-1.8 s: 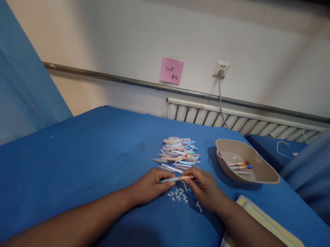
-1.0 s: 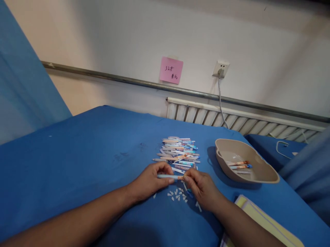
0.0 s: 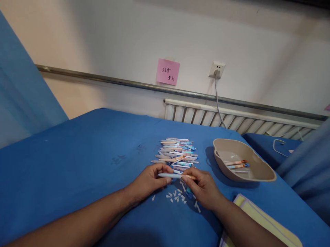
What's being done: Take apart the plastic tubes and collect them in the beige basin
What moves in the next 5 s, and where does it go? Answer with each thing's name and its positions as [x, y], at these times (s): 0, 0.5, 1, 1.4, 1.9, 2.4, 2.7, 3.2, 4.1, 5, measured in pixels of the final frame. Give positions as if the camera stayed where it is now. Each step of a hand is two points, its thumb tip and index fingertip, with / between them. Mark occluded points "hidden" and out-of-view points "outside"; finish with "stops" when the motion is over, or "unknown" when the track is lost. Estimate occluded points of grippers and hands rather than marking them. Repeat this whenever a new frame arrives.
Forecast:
orange and pale blue pen: [177, 176] [176, 179] [175, 174] [172, 167] [171, 172] [171, 171] [172, 172] [174, 177] [175, 180] [176, 183]
brown pen cap: hidden hidden hidden [200, 194] hidden hidden hidden [196, 166] [196, 172] [192, 175]
left hand: [174, 180]/[172, 175] [177, 184]/[176, 187] [176, 180]/[175, 182] [173, 171]/[173, 176] [174, 176]/[173, 179] [175, 176]/[173, 179] [174, 177]/[173, 179] [177, 182]/[175, 187] [177, 184]/[178, 190] [178, 186]/[179, 192]
right hand: [185, 178]/[183, 181] [184, 183]/[182, 179] [191, 172]/[190, 173] [200, 188]/[201, 188] [197, 201]/[197, 194] [197, 201]/[196, 191] [196, 200]/[197, 189] [197, 169]/[196, 167] [196, 174]/[196, 170] [192, 177]/[193, 176]

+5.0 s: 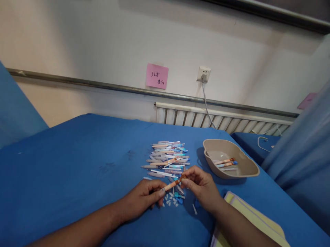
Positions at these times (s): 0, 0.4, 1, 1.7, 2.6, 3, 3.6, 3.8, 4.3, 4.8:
orange and pale blue pen: [167, 188] [166, 187] [166, 187] [167, 183] [235, 140] [225, 154] [227, 157] [225, 164] stops
brown pen cap: [182, 178] [182, 176] [182, 178] [181, 173] [244, 134] [234, 151] [235, 156] [235, 161] stops
left hand: [169, 191]/[171, 198] [169, 190]/[170, 197] [168, 191]/[170, 195] [168, 189]/[170, 193] [233, 144]/[228, 145] [226, 155]/[221, 153] [227, 156]/[222, 153] [228, 153]/[225, 152] [155, 176]/[156, 177] [149, 170]/[149, 172]
right hand: [182, 181]/[184, 180] [180, 183]/[181, 175] [183, 180]/[183, 181] [186, 175]/[182, 190] [176, 183]/[175, 182] [177, 184]/[168, 176] [178, 183]/[169, 176] [181, 180]/[173, 176] [193, 163]/[192, 173] [184, 177]/[186, 184]

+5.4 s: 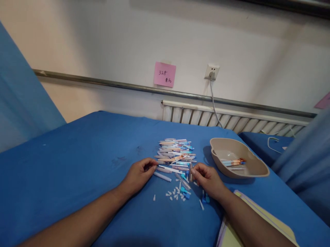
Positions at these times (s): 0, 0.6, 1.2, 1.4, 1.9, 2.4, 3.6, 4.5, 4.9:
pale blue pen barrel: [163, 176] [164, 178] [152, 156] [153, 157] [155, 162] [153, 157] [159, 175] [152, 163] [153, 164]
left hand: [157, 166]/[159, 166] [161, 181]/[165, 177] [152, 158]/[154, 157] [153, 160]/[155, 159] [154, 166]/[157, 164] [154, 159]/[156, 159] [161, 177]/[157, 173] [155, 165]/[157, 163] [153, 167]/[156, 164]
right hand: [192, 171]/[194, 178] [192, 170]/[194, 176] [189, 172]/[188, 176] [179, 172]/[176, 173] [175, 170]/[175, 171] [181, 171]/[181, 173] [183, 173]/[182, 173] [180, 170]/[177, 169] [178, 167]/[175, 167]

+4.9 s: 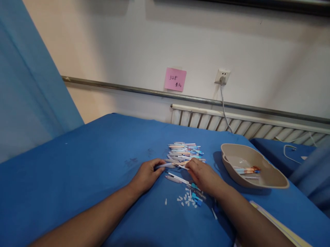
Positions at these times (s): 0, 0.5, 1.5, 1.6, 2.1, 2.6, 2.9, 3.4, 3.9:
pale blue pen barrel: [164, 165] [165, 167] [171, 175] [171, 175] [168, 173] [163, 167] [162, 166] stops
left hand: [165, 168]/[168, 166] [165, 170]/[169, 168] [173, 178]/[178, 175] [174, 179]/[179, 176] [169, 176]/[173, 174] [165, 170]/[168, 169] [165, 168]/[167, 168] stops
right hand: [190, 171]/[186, 171] [189, 172]/[185, 172] [184, 169]/[179, 166] [184, 169]/[178, 167] [183, 171]/[182, 175] [189, 167]/[190, 169] [190, 166]/[190, 169] [190, 172]/[189, 173] [184, 182]/[183, 182]

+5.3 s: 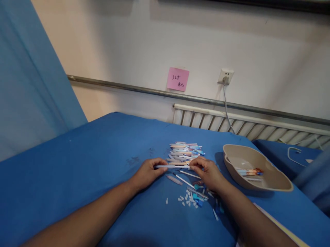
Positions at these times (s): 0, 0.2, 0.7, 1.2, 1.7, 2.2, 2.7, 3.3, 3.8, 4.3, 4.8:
pale blue pen barrel: [165, 167] [167, 172] [168, 173] [167, 172] [168, 174] [168, 176] [176, 176] [176, 169] [170, 172] [166, 175] [166, 174]
thin white pen refill: [183, 167] [181, 172] [179, 173] [180, 173] [179, 175] [182, 176] [185, 170] [183, 162] [179, 161] [175, 159] [176, 159]
left hand: [168, 169]/[169, 168] [171, 173]/[173, 174] [173, 175]/[174, 175] [174, 176]/[174, 175] [176, 178]/[176, 177] [176, 180]/[177, 178] [178, 181]/[178, 182] [177, 175]/[176, 175] [175, 171]/[177, 174] [171, 165]/[176, 170] [173, 167]/[176, 170]
right hand: [191, 167]/[189, 168] [187, 169]/[188, 169] [183, 171]/[185, 173] [182, 168]/[185, 172] [181, 169]/[180, 174] [190, 165]/[179, 166] [208, 152]/[189, 154] [215, 171]/[213, 172] [214, 182]/[209, 179] [217, 184]/[210, 181] [218, 184]/[210, 180]

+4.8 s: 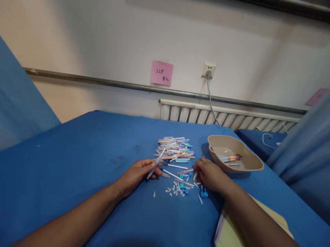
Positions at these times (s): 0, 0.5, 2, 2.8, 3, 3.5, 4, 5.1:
pale blue pen barrel: [152, 172] [151, 170] [162, 171] [164, 176] [163, 175] [163, 174] [164, 176] [169, 181]
thin white pen refill: [161, 155] [160, 154] [171, 163] [173, 171] [172, 169] [172, 168] [174, 171] hidden
teal patterned pen barrel: hidden hidden [188, 161] [185, 163] [187, 160] [186, 159] [188, 161] [183, 175]
left hand: [158, 163]/[163, 166] [157, 161]/[161, 165] [164, 175]/[165, 176] [166, 180]/[167, 181] [166, 179]/[166, 179] [166, 177]/[167, 179] [166, 180]/[168, 181] [168, 185]/[168, 190]
right hand: [203, 174]/[196, 171] [203, 170]/[197, 171] [187, 161]/[186, 154] [186, 162]/[185, 160] [188, 160]/[188, 160] [188, 162]/[185, 154] [188, 161]/[188, 155] [175, 180]/[176, 179]

